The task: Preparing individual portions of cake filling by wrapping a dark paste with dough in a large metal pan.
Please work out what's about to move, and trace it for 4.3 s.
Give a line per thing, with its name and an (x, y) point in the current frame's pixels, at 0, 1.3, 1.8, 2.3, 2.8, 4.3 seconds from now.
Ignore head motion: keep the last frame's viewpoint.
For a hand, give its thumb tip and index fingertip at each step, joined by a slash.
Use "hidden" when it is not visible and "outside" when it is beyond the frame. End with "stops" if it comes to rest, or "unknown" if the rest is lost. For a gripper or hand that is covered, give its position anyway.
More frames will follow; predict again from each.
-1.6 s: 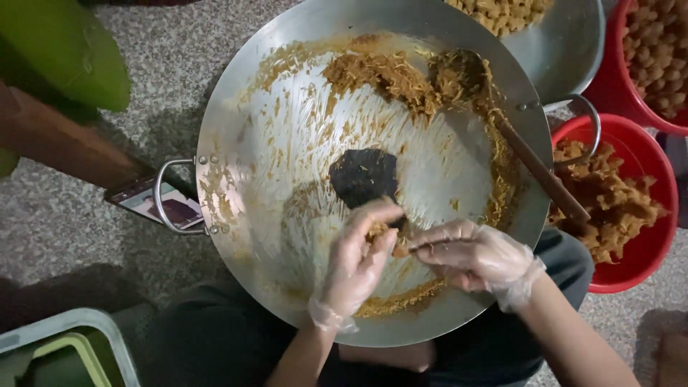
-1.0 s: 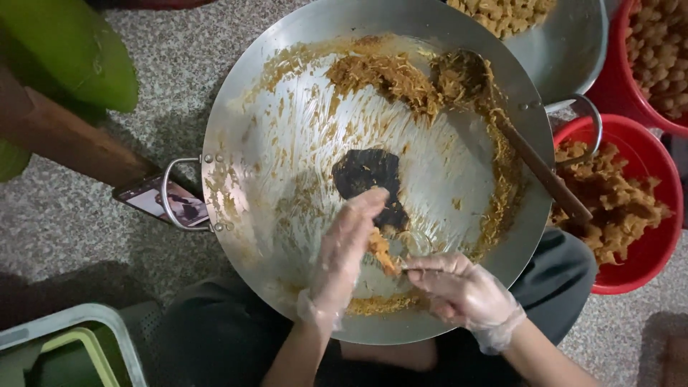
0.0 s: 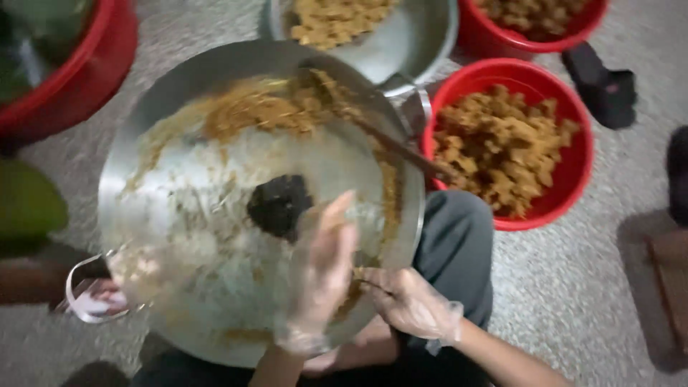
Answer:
small metal spoon: (363, 279) (342, 215) (342, 164) (310, 239) (303, 275) hidden
lump of brown filling: hidden hidden hidden (287, 234) (280, 279) hidden
left hand: (356, 230)/(348, 194) (254, 255)/(260, 233) (274, 253)/(267, 230) (259, 256)/(250, 232) (271, 271)/(276, 233) (573, 179)/(541, 126)
right hand: (373, 295)/(356, 287) (376, 212)/(382, 212) (361, 179)/(357, 177) (326, 240)/(314, 248) (329, 293)/(303, 271) (408, 280)/(415, 302)

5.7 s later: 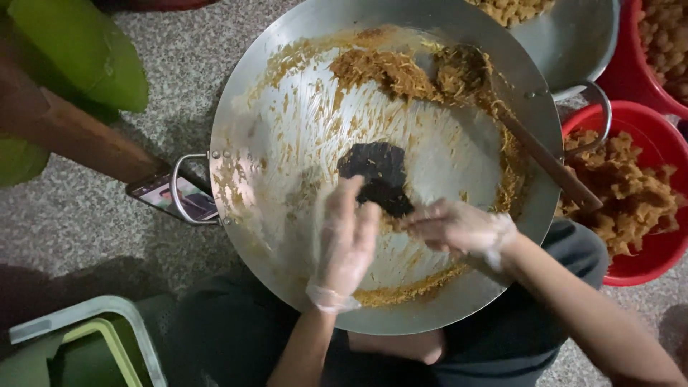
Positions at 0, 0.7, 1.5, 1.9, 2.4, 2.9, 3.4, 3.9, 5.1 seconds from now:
small metal spoon: (406, 223) (384, 259) (416, 242) (431, 202) (446, 164) (424, 120) (418, 161) (422, 154) (429, 274)
lump of brown filling: (387, 224) (363, 248) (361, 222) (679, 215) hidden hidden hidden hidden hidden
left hand: (370, 202)/(365, 177) (351, 205)/(373, 189) (381, 227)/(385, 206) outside/(687, 182) (421, 227)/(417, 191) (346, 199)/(354, 184) (330, 199)/(343, 185) (326, 200)/(341, 187) (367, 219)/(375, 197)
right hand: (417, 225)/(400, 228) (415, 286)/(387, 269) (441, 282)/(418, 269) (463, 288)/(465, 296) (449, 192)/(447, 180) (430, 157)/(435, 154) (450, 187)/(441, 192) (449, 165)/(449, 171) (444, 279)/(462, 289)

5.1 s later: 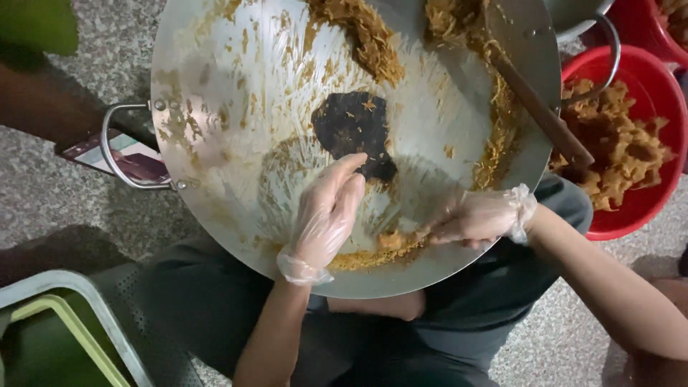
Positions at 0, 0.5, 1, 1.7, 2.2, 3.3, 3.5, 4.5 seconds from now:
small metal spoon: (417, 238) (407, 213) (393, 229) (462, 208) (475, 170) (388, 135) (417, 82) (383, 148)
lump of brown filling: (393, 241) (377, 202) (368, 210) (399, 182) hidden hidden hidden hidden
left hand: (358, 181)/(366, 155) (378, 200)/(400, 177) (364, 192)/(366, 155) (424, 186)/(434, 164) (676, 178)/outside (291, 160)/(299, 137) stops
right hand: (433, 242)/(450, 252) (449, 249)/(414, 231) (421, 246)/(398, 238) (477, 251)/(460, 228) (482, 217)/(483, 223) (407, 163)/(394, 154) (440, 107)/(439, 113) (401, 163)/(373, 138)

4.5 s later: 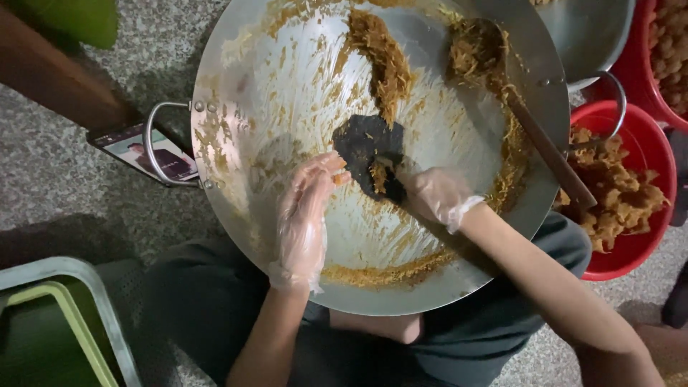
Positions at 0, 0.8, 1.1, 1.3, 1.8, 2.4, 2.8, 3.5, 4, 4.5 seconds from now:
small metal spoon: (398, 172) (396, 270) (406, 266) (417, 241) (411, 226) (405, 255) (448, 240) (424, 150) (392, 114) (397, 202)
lump of brown filling: (378, 175) (369, 273) (389, 272) (398, 239) (369, 221) (388, 228) (478, 198) hidden hidden hidden
left hand: (326, 174)/(334, 154) (339, 186)/(345, 167) (397, 236)/(387, 221) (396, 240)/(407, 232) (362, 199)/(390, 195) (404, 238)/(414, 209) (490, 218)/(501, 177) (421, 203)/(425, 181) (320, 165)/(335, 155) (368, 193)/(370, 167)
right hand: (414, 189)/(389, 161) (415, 269)/(400, 270) (428, 264)/(416, 268) (453, 256)/(432, 249) (444, 265)/(431, 242) (425, 272)/(405, 264) (454, 262)/(443, 247) (424, 182)/(431, 174) (407, 139)/(402, 147) (424, 213)/(408, 210)

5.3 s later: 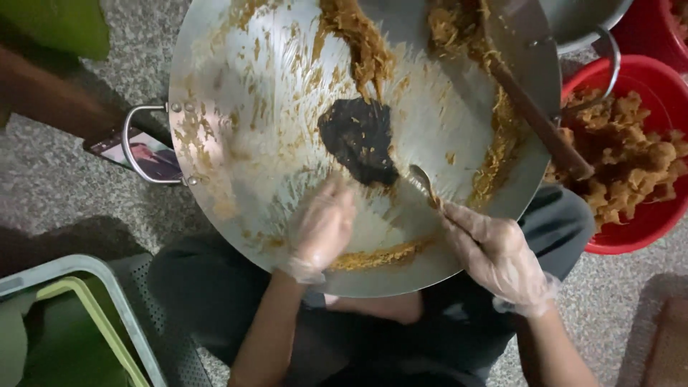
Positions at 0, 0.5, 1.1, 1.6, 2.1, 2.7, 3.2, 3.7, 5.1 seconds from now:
small metal spoon: (429, 191) (580, 151) (573, 158) (544, 142) (504, 134) (376, 102) (372, 88) (395, 210) (357, 205)
lump of brown filling: hidden hidden hidden hidden hidden hidden hidden (373, 202) (315, 205)
left hand: (346, 208)/(353, 190) (346, 206)/(351, 196) (358, 215)/(373, 228) (384, 194)/(405, 194) outside (321, 242)/(317, 219) (322, 241)/(315, 220) (217, 277)/(136, 239) (300, 198)/(323, 174)
right hand: (449, 232)/(437, 207) (577, 230)/(587, 189) (574, 219)/(571, 182) (543, 200)/(540, 171) (498, 175)/(496, 152) (392, 118)/(389, 115) (381, 116)/(385, 97) (411, 227)/(398, 222) (375, 259)/(364, 219)

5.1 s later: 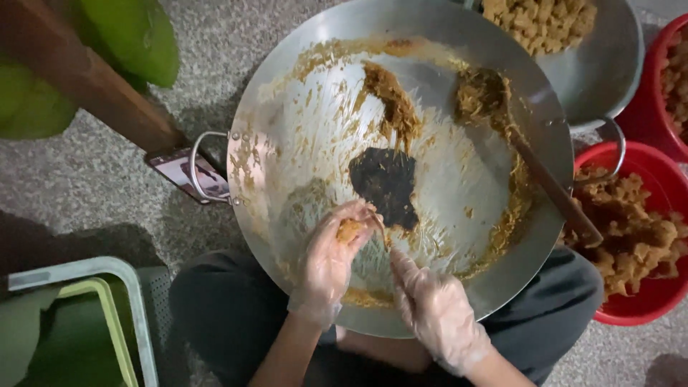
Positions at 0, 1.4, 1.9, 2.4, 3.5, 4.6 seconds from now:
small metal spoon: (385, 234) (376, 243) (377, 273) (363, 260) hidden (379, 181)
left hand: (336, 223)/(358, 203) (343, 227)/(369, 208) (363, 241)/(371, 223) (329, 225)/(330, 203) outside/(657, 194) (308, 192)/(322, 174)
right hand: (399, 287)/(391, 248) (394, 293)/(389, 256) (400, 302)/(382, 287) (384, 313)/(361, 278) (489, 323)/(484, 325) (389, 196)/(389, 185)

